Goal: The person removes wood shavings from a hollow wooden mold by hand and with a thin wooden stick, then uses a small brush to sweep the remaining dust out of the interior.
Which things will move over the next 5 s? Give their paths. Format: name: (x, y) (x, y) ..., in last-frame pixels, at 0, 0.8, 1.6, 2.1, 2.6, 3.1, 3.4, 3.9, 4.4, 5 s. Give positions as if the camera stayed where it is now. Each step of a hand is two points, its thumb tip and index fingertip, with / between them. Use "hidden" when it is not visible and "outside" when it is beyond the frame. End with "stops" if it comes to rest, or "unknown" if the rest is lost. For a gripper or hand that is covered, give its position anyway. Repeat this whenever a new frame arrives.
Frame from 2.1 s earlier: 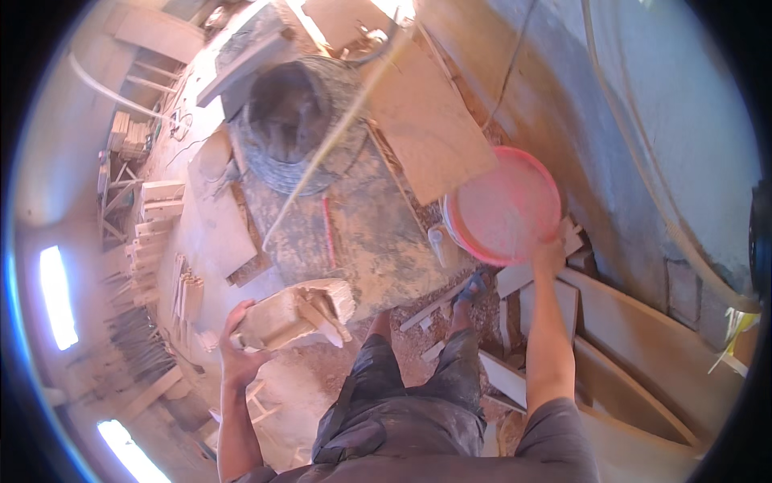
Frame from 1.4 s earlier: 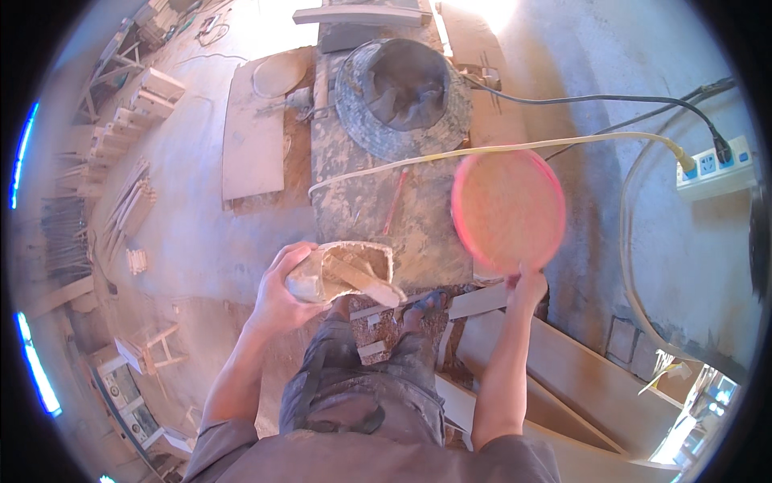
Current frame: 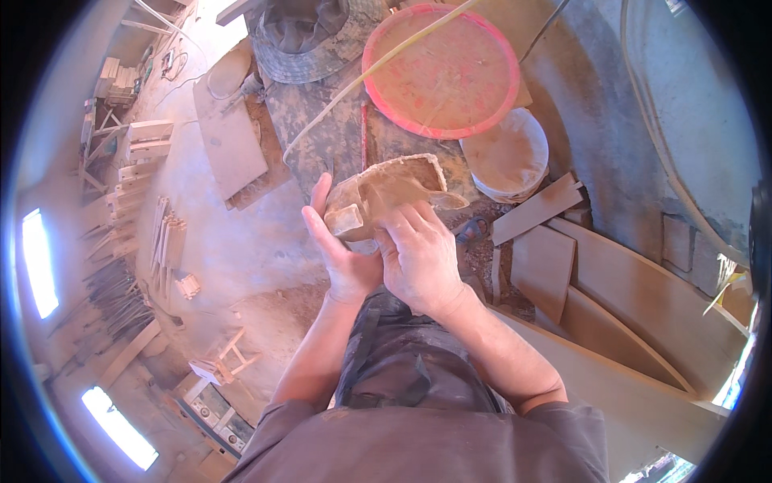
crusty cut-open plastic jug: (384, 196) (382, 189) (412, 186) (395, 208) (395, 206) (511, 205) (521, 222) (534, 196) (531, 190) (471, 181)
glue-coated wooden spatula: (425, 197) (418, 197) (543, 193) (541, 180) (539, 168) (537, 158) (566, 157) (547, 204) (535, 202) (499, 199)
left hand: (396, 225)/(306, 185) (366, 206)/(315, 177) (387, 206)/(338, 165) (362, 214)/(315, 183) (368, 213)/(323, 176) (477, 244)/(489, 181) (513, 225)/(509, 188) (522, 203)/(515, 165) (503, 203)/(503, 152) (453, 195)/(435, 137)
right hand: (388, 241)/(382, 222) (430, 211)/(424, 195) (569, 205)/(557, 214) (502, 154)/(503, 157) (508, 159)/(510, 162) (555, 164)/(548, 167) (590, 170)/(581, 168) (565, 227)/(557, 209) (552, 234)/(550, 213) (530, 237)/(526, 214)

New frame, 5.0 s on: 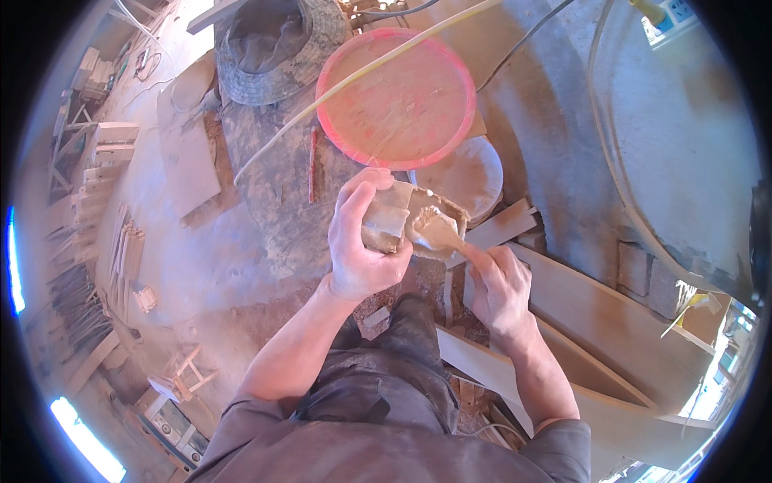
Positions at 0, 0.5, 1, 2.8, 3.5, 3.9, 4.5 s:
round red bucket lid: (396, 98) (396, 98) (396, 98) (396, 98) (396, 98) (396, 98) (420, 97)
crusty cut-open plastic jug: (411, 220) (404, 226) (401, 216) (403, 213) (422, 229) (305, 240) (262, 237)
glue-coated wooden spatula: (443, 233) (433, 238) (461, 236) (511, 186) (466, 264) (318, 272) (229, 264)
left hand: (395, 231)/(373, 178) (385, 233)/(371, 190) (377, 223)/(349, 169) (386, 227)/(360, 177) (399, 240)/(365, 197) (283, 254)/(219, 224) (243, 245)/(203, 214)
right hand: (475, 270)/(469, 249) (466, 242)/(467, 235) (501, 237)/(481, 240) (532, 207)/(520, 205) (570, 272)/(564, 253) (477, 223)/(469, 222) (475, 140)/(476, 134)

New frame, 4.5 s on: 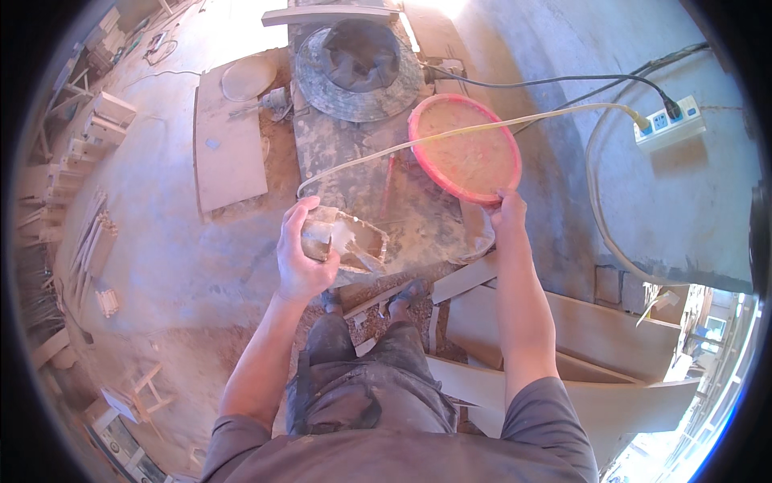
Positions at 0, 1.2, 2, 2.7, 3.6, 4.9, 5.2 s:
round red bucket lid: (464, 149) (480, 219) stops
crusty cut-open plastic jug: (344, 239) (316, 240) (337, 221) stops
glue-coated wooden spatula: (355, 250) (325, 262) (356, 252) (333, 278) stops
yellowish plastic bottle with handle: hidden (411, 244) (421, 280) (438, 344) (431, 330) (401, 310) (403, 310)
small bottle cap: (437, 221) (437, 221) (440, 264) (442, 322) hidden (352, 242) (354, 239)
left hand: (324, 244)/(307, 200) (295, 252)/(261, 207) (328, 230)/(297, 186) (358, 300)/(350, 279) (406, 323)/(414, 303) (319, 264)/(334, 243) (316, 260)/(334, 243)
right hand: (500, 188)/(498, 184) (473, 261)/(474, 264) (405, 264)/(411, 262) (456, 348)/(465, 330) (438, 329)/(440, 308) (413, 280)/(416, 265) (410, 275)/(414, 258)

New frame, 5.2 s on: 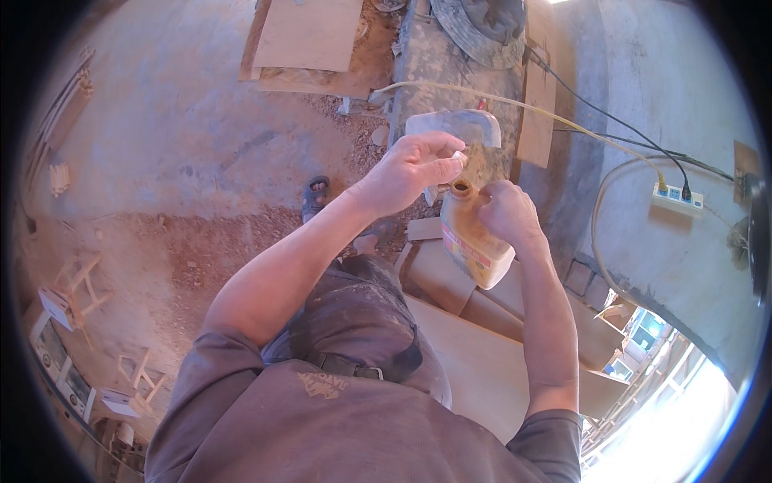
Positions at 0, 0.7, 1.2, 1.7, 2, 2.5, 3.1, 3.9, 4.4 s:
yellowish plastic bottle with handle: (475, 237) (478, 232) (479, 233) (480, 235) (480, 235) (480, 234) (483, 235) (473, 233) (492, 246)
small bottle cap: (460, 158) (458, 154) (456, 153) (456, 156) (454, 154) (453, 155) (452, 155) (478, 206) (489, 230)
left hand: (458, 165)/(468, 156) (458, 159)/(469, 156) (457, 157)/(468, 157) (456, 157)/(467, 156) (454, 156)/(465, 155) (455, 156)/(465, 155) (452, 156)/(461, 148) (458, 196)/(442, 162) (468, 237)/(475, 217)

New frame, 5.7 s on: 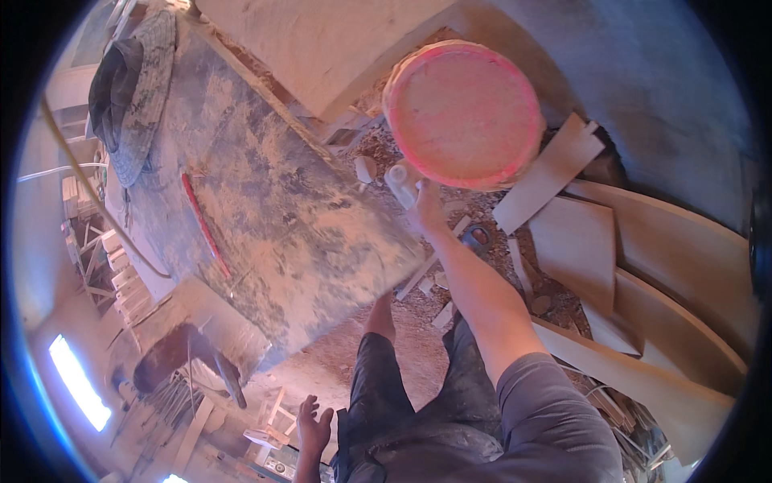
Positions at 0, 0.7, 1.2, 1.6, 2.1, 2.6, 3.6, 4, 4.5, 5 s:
crusty cut-open plastic jug: (191, 344) (191, 344) (149, 387) (126, 430) stops
glue-coated wooden spatula: (228, 377) (228, 377) (228, 377) (228, 377) (210, 362) (186, 364) (187, 373) (183, 388) (194, 382) (190, 381)
thin flat wooden stick: (191, 364) (191, 364) (201, 402) (201, 387) (232, 349) (229, 318) (232, 338) (242, 317) (256, 343) (262, 342)
left hand: (331, 411)/(314, 396) (140, 418)/(114, 358) (155, 382)/(139, 354) (257, 380)/(278, 379) (243, 345)/(255, 354) (216, 350)/(218, 347) (218, 356)/(216, 365) (214, 373)/(214, 383) (221, 378)/(221, 371) (214, 370)/(216, 366)
right hand: (413, 206)/(420, 183) (324, 382)/(294, 371) (226, 413)/(208, 415) (213, 395)/(208, 389) (276, 389)/(272, 370) (265, 358)/(265, 341) (259, 379)/(261, 364) (269, 359)/(274, 337) (281, 382)/(288, 368) (275, 378)/(282, 351)

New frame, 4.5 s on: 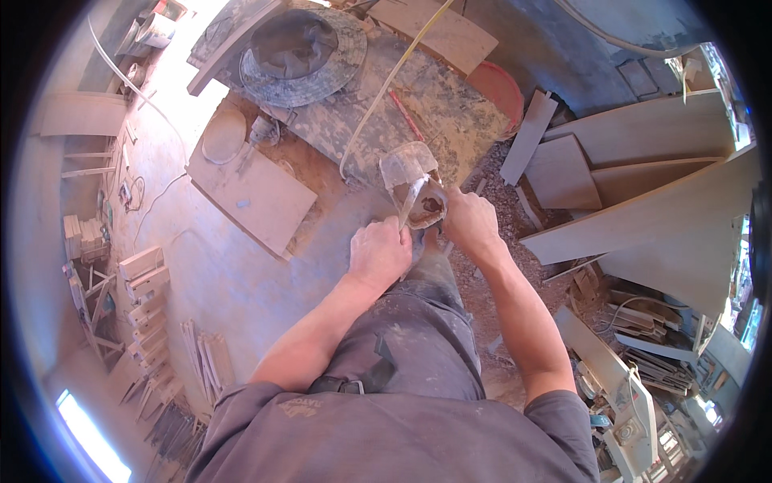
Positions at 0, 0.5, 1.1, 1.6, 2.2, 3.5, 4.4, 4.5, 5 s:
crusty cut-open plastic jug: (413, 184) (413, 184) (413, 184) (413, 184) (413, 184) (419, 195) (418, 196) (418, 196) (431, 192)
thin flat wooden stick: (437, 185) (433, 192) (442, 198) (428, 189) (437, 205) (429, 204) (434, 192) (439, 199) (456, 206)
left hand: (403, 228)/(392, 235) (400, 219)/(390, 228) (403, 225)/(394, 219) (406, 219)/(403, 232) (417, 221)/(409, 205) (442, 181)/(422, 164) (446, 179)/(423, 163) (446, 180)/(426, 162) (450, 175)/(435, 157)
right hand: (453, 211)/(455, 203) (440, 223)/(444, 199) (456, 224)/(456, 205) (446, 217)/(447, 195) (439, 212)/(441, 197) (419, 205)/(414, 192) (427, 197)/(418, 181) (429, 200)/(423, 183) (448, 204)/(452, 196)

